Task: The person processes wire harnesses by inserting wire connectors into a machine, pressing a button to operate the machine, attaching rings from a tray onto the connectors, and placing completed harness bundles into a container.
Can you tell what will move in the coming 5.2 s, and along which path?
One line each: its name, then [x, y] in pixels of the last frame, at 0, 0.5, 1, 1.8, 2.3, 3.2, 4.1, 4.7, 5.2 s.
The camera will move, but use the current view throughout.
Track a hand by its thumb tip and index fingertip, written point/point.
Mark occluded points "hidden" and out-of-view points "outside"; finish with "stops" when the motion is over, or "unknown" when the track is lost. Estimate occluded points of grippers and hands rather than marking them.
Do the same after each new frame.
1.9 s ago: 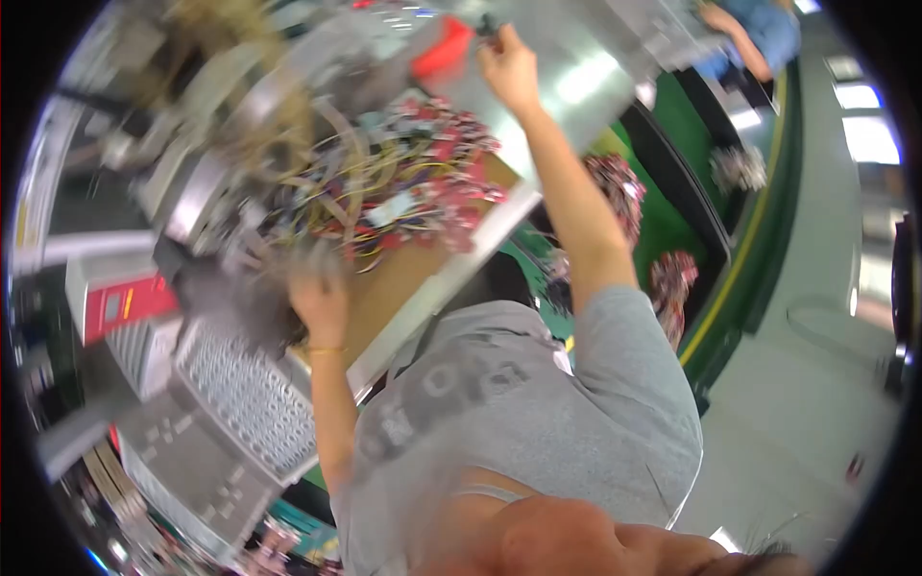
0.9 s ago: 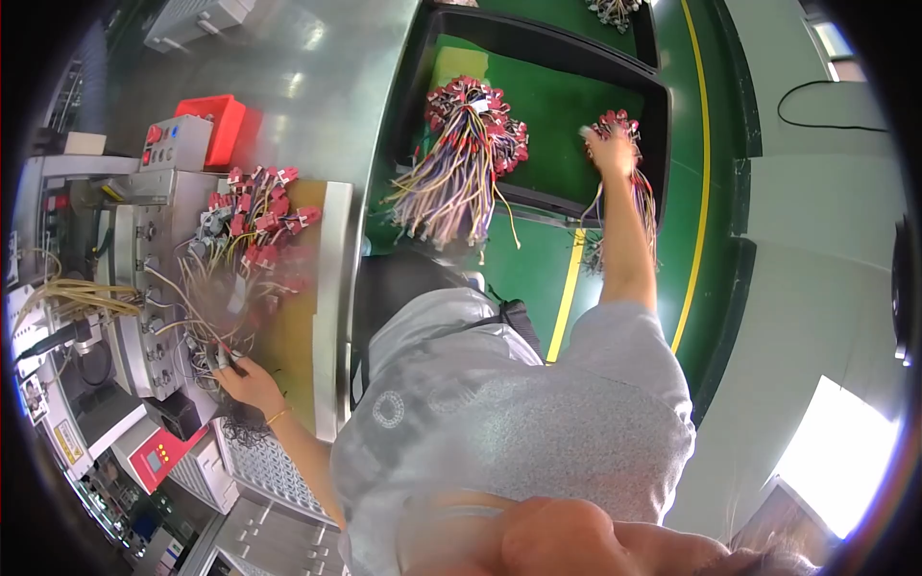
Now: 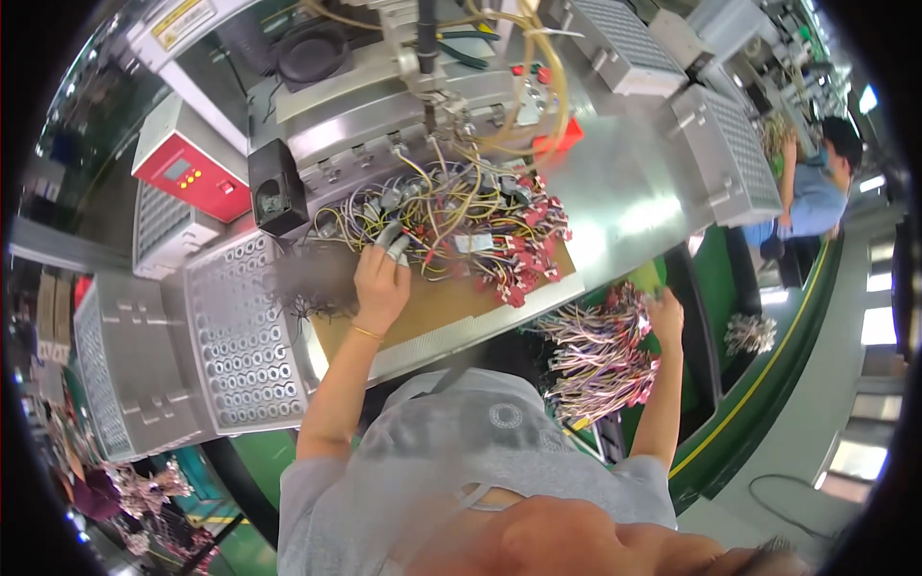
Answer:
left hand: [401, 258]/[406, 238] [404, 263]/[408, 242] [235, 295]/[248, 264] [372, 459]/[392, 442] [340, 288]/[324, 269] [400, 341]/[396, 333] [436, 267]/[448, 255] [466, 272]/[460, 255] [466, 272]/[459, 254]
right hand: [649, 302]/[657, 295] [478, 163]/[486, 154] [472, 155]/[480, 148] [458, 139]/[481, 144] [464, 135]/[478, 134] [466, 148]/[483, 147] [558, 122]/[559, 104] [560, 114]/[555, 98] [557, 113]/[550, 98]

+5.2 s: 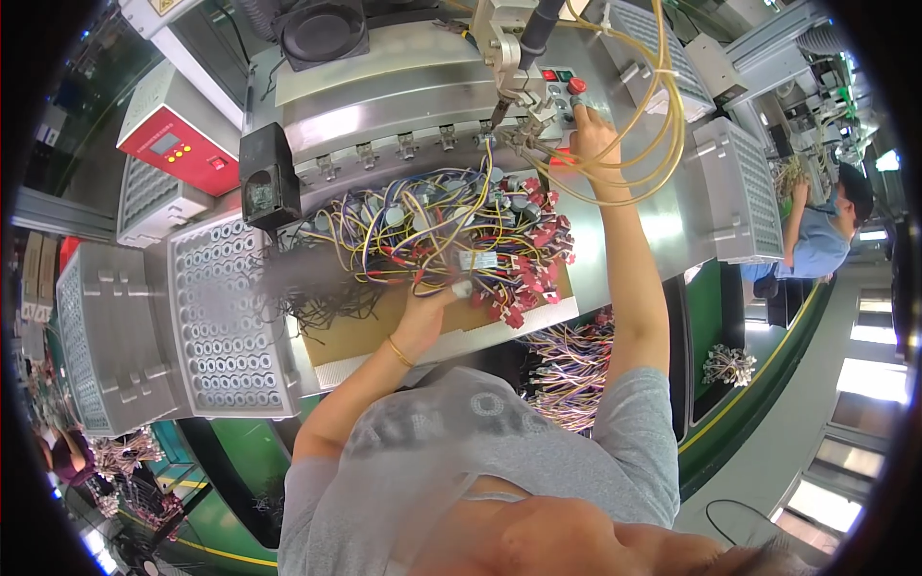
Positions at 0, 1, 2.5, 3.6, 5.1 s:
tangled wire harness bundle with red connectors and round motors: [435, 242] [369, 330] [320, 555] hidden [179, 479]
slim wire harness bundle with red connectors: [576, 392] [576, 392] hidden [582, 398] [415, 282]
left hand: [462, 286]/[456, 264] [374, 319]/[356, 294] [324, 561]/[313, 561] [461, 343]/[478, 319] [282, 268]/[290, 258]
right hand: [581, 129]/[578, 113] [509, 207]/[509, 207] [523, 185]/[530, 180] [618, 383]/[608, 378] [481, 262]/[479, 251]

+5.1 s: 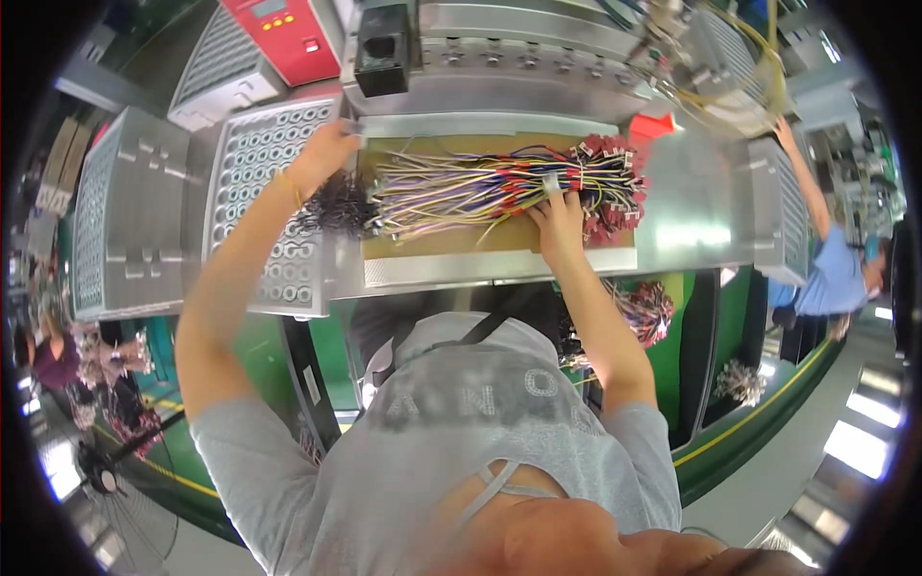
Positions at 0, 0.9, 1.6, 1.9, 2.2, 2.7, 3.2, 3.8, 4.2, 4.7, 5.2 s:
slim wire harness bundle with red connectors: [497, 190] [487, 191] [500, 212] stops
small round metal motor: hidden hidden hidden hidden hidden hidden [257, 139] [410, 136] [423, 136] [456, 140] [620, 114]
left hand: [359, 151]/[366, 148] [424, 213]/[429, 204] [417, 209]/[420, 192] [409, 160]/[399, 133] [388, 144]/[387, 124] [403, 171]/[402, 148] [283, 129]/[263, 126] [416, 167]/[414, 134] [427, 170]/[426, 132] [442, 147]/[455, 129] [464, 182]/[465, 155]
right hand: [564, 186]/[560, 178] [496, 167]/[507, 149] [440, 142]/[426, 128] [447, 138]/[435, 105] [459, 145]/[447, 116] [441, 167]/[435, 155] [463, 151]/[458, 140] [439, 148]/[440, 147] [448, 149]/[461, 151] [457, 151]/[452, 139] [643, 112]/[633, 114]

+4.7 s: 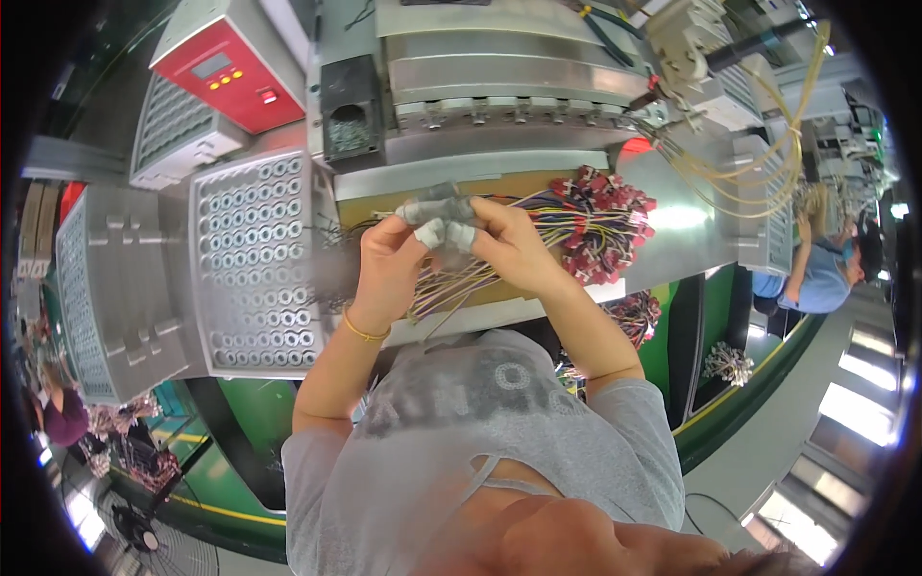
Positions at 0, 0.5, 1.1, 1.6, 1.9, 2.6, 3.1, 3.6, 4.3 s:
small round metal motor: [452, 239] [617, 153] [632, 127] stops
small round metal motor: hidden hidden hidden hidden [243, 179] [379, 220] [405, 235] [397, 232] [437, 124]
left hand: [434, 229]/[446, 204] [456, 239]/[453, 207] [387, 199]/[398, 183] [374, 212]/[375, 191] [270, 175]/[257, 171] [389, 236]/[381, 199] [410, 249]/[403, 212] [394, 222]/[407, 198] [374, 204]/[383, 190]
right hand: [452, 236]/[444, 216] [639, 146]/[628, 147] [645, 153]/[635, 157] [410, 209]/[411, 196] [419, 204]/[431, 202] [417, 217]/[426, 216] [436, 229]/[442, 225] [416, 219]/[420, 220] [457, 124]/[449, 136]

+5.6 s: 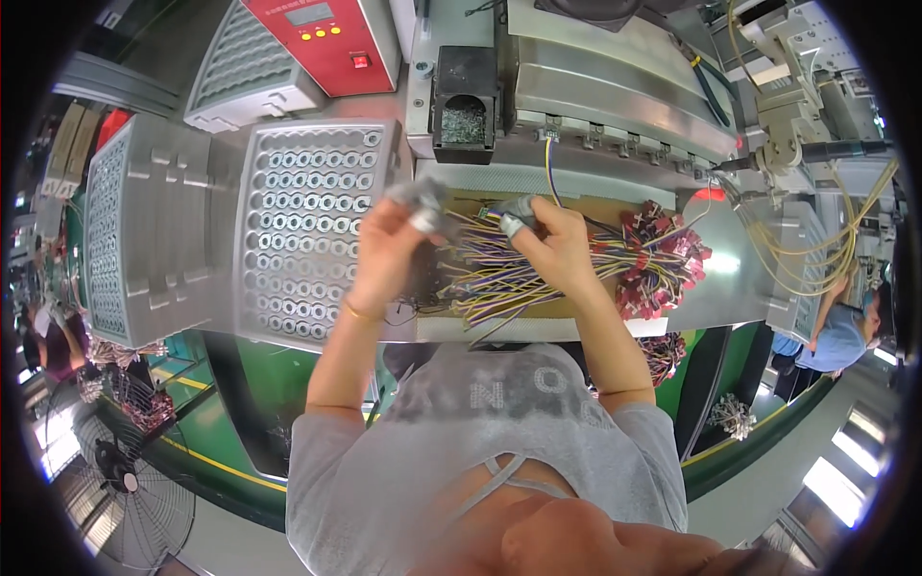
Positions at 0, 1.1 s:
small round metal motor: [429, 204] [527, 232]
left hand: [429, 212]/[428, 181] [516, 230]/[525, 196]
right hand: [512, 224]/[516, 222] [557, 208]/[552, 204]

